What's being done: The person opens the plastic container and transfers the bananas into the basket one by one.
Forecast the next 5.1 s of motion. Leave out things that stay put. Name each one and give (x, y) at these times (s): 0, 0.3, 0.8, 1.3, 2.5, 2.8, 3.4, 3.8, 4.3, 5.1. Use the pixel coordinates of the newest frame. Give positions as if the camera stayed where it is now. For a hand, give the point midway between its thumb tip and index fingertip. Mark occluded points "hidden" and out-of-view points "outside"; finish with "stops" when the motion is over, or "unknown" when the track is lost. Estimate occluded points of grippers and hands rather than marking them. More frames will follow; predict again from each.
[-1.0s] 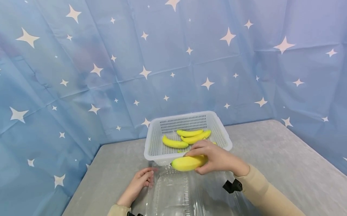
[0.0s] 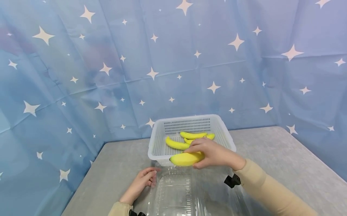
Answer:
yellow banana: (188, 159) (187, 156) (182, 149) (178, 145) (175, 142) (174, 141) (174, 142) (174, 143) (175, 144) (177, 146)
right hand: (193, 160) (192, 157) (188, 151) (183, 147) (178, 142) (177, 143) (176, 143) (176, 144) (177, 145) (179, 150)

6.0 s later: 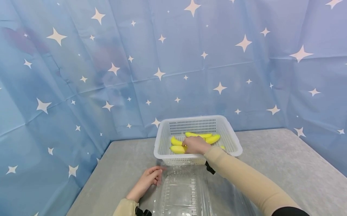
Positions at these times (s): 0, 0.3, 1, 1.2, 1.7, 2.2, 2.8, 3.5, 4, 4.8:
right hand: (187, 150) (188, 150) (188, 150) (188, 151) (188, 151) (191, 147) (202, 137) (214, 131) (228, 125) (245, 128)

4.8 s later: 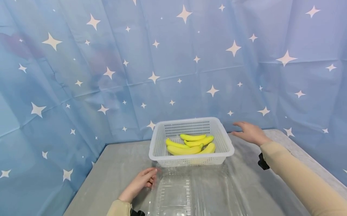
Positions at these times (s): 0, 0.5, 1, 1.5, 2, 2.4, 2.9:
left hand: (162, 171) (155, 165) (144, 157) (140, 146) (140, 142) (141, 143) (143, 142)
right hand: (236, 129) (240, 131) (240, 134) (242, 139) (244, 135) (246, 132) (247, 133)

